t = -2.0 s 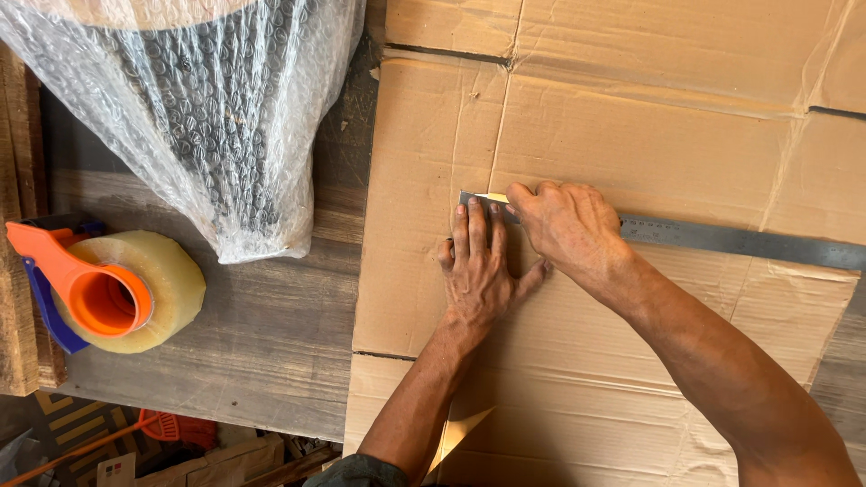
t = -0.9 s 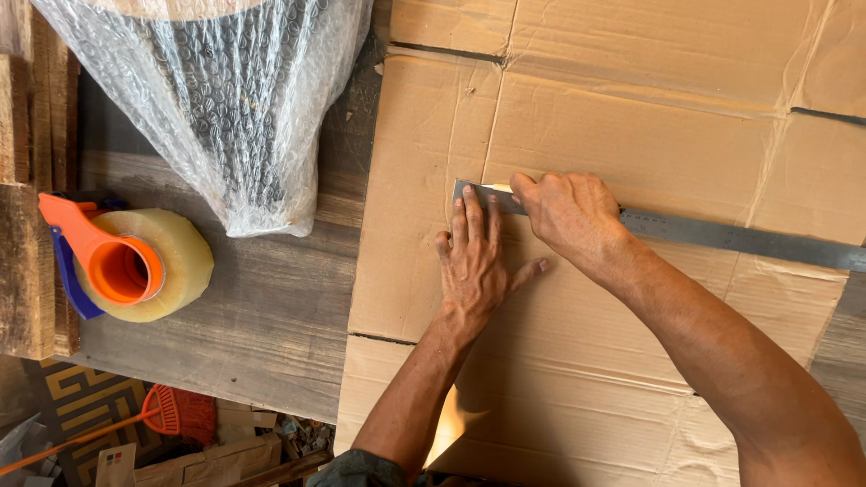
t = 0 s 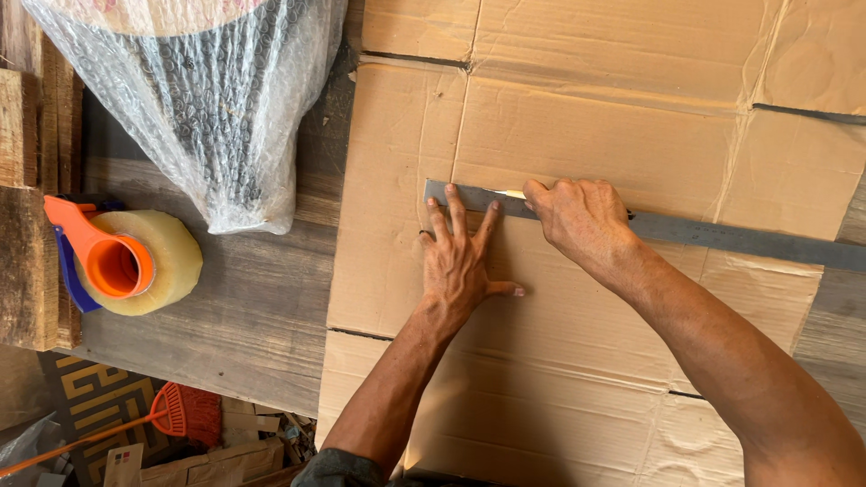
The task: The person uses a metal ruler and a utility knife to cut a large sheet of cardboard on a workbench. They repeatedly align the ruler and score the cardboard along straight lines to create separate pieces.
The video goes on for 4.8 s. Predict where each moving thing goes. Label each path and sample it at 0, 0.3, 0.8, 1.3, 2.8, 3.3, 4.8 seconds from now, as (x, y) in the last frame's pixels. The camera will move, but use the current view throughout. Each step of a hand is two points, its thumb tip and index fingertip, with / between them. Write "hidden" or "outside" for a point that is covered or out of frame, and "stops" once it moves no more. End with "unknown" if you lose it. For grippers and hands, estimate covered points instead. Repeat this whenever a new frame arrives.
long metal ruler: (704, 235) (719, 236) (729, 238) (747, 243) (774, 246) stops
yellow utility knife: (536, 199) (551, 200) (562, 204) (591, 206) (686, 220) (694, 222) (748, 231)
left hand: (527, 298)/(490, 200) (537, 290)/(492, 202) (545, 309)/(515, 203) (581, 308)/(536, 199) (650, 320)/(621, 227) (664, 305)/(644, 228) (718, 326)/(693, 240)
right hand: (540, 203)/(545, 205) (561, 209)/(564, 205) (568, 213)/(572, 209) (601, 215)/(601, 214) (697, 228)/(698, 231) (701, 230)/(702, 230) (760, 238)/(757, 235)

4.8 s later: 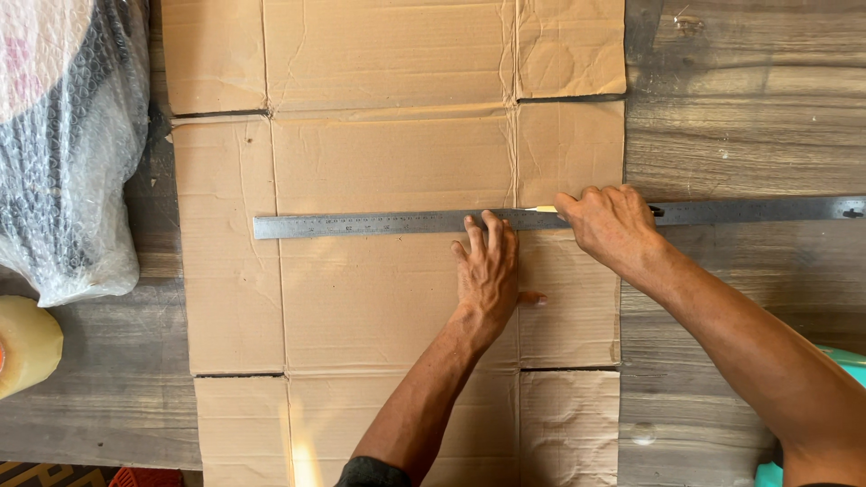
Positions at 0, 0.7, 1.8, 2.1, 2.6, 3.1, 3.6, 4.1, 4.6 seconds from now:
long metal ruler: (566, 216) (585, 216) (595, 261) (580, 275) (546, 333) (521, 387) (442, 366) (422, 391) (426, 376)
yellow utility knife: (563, 210) (604, 212) (526, 262) (502, 264) (510, 306) (490, 347) (437, 332) (421, 350) (426, 349)
large flattened cardboard sheet: (395, 219) (395, 219) (395, 219) (395, 219) (372, 237) (451, 229) (537, 224) (541, 221) (545, 207)
left hand: (543, 301)/(507, 227) (544, 302)/(523, 220) (476, 357)/(433, 310) (359, 355)/(297, 318) (264, 328)/(167, 289) (306, 307)/(219, 271) (372, 301)/(324, 277) (400, 321)/(386, 278) (371, 250)/(334, 235)
right hand: (572, 214)/(572, 212) (614, 213)/(616, 213) (516, 282)/(533, 261) (482, 291)/(513, 269) (485, 325)/(526, 317) (474, 356)/(505, 364) (427, 346)/(446, 350) (410, 366)/(425, 371) (413, 363)/(432, 362)

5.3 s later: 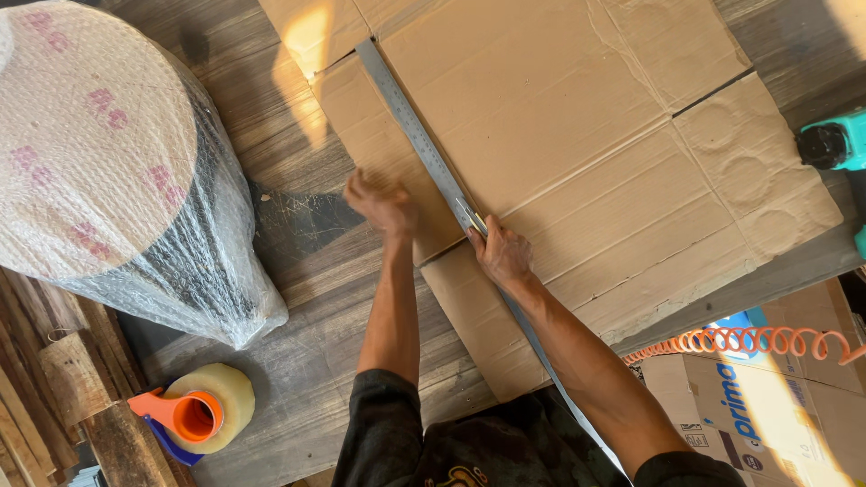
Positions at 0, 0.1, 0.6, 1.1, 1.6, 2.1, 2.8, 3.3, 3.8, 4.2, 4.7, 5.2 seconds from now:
long metal ruler: (492, 257) (487, 245) (477, 238) (486, 277) (502, 309) (505, 309) (504, 310) (500, 306) (492, 293) stops
yellow utility knife: (475, 221) (469, 209) (464, 194) (480, 254) (548, 269) (543, 267) (551, 302) (539, 317) (541, 318) (537, 314) (561, 304) (554, 308)
large flattened cardboard sheet: (521, 78) (511, 64) (538, 311) stops
left hand: (397, 176)/(360, 169) (429, 186)/(399, 162) (442, 178)/(416, 156) (459, 207)/(429, 177) (480, 249)/(455, 214) (488, 255)/(460, 221) (507, 305)/(486, 259) (520, 343)/(493, 293) (519, 342)/(488, 293) (516, 329)/(491, 287) stops
right hand: (469, 232)/(487, 233) (464, 221)/(481, 223) (455, 200)/(472, 201) (469, 261)/(489, 261) (539, 253)/(542, 271) (530, 253)/(540, 266) (540, 305)/(549, 307) (525, 325)/(544, 316) (520, 330)/(542, 316) (515, 322)/(545, 319) (538, 303)/(545, 305) (530, 310)/(543, 312)

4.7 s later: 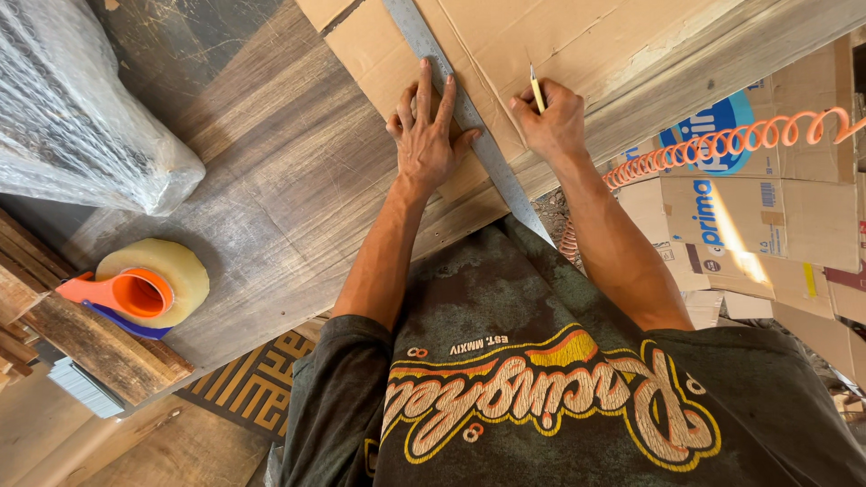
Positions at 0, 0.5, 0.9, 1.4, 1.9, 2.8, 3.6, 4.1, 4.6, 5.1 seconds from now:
long metal ruler: (452, 92) (451, 96) (447, 87) (441, 81) (439, 79) (442, 81) (440, 75) stops
yellow utility knife: (539, 96) (531, 101) (528, 98) (516, 103) stops
right hand: (511, 101)/(519, 102) (501, 109)/(518, 109) (500, 110)/(519, 109) (485, 126)/(518, 118) (484, 125)/(514, 110) (484, 128)/(511, 112) (487, 128)/(516, 114) stops

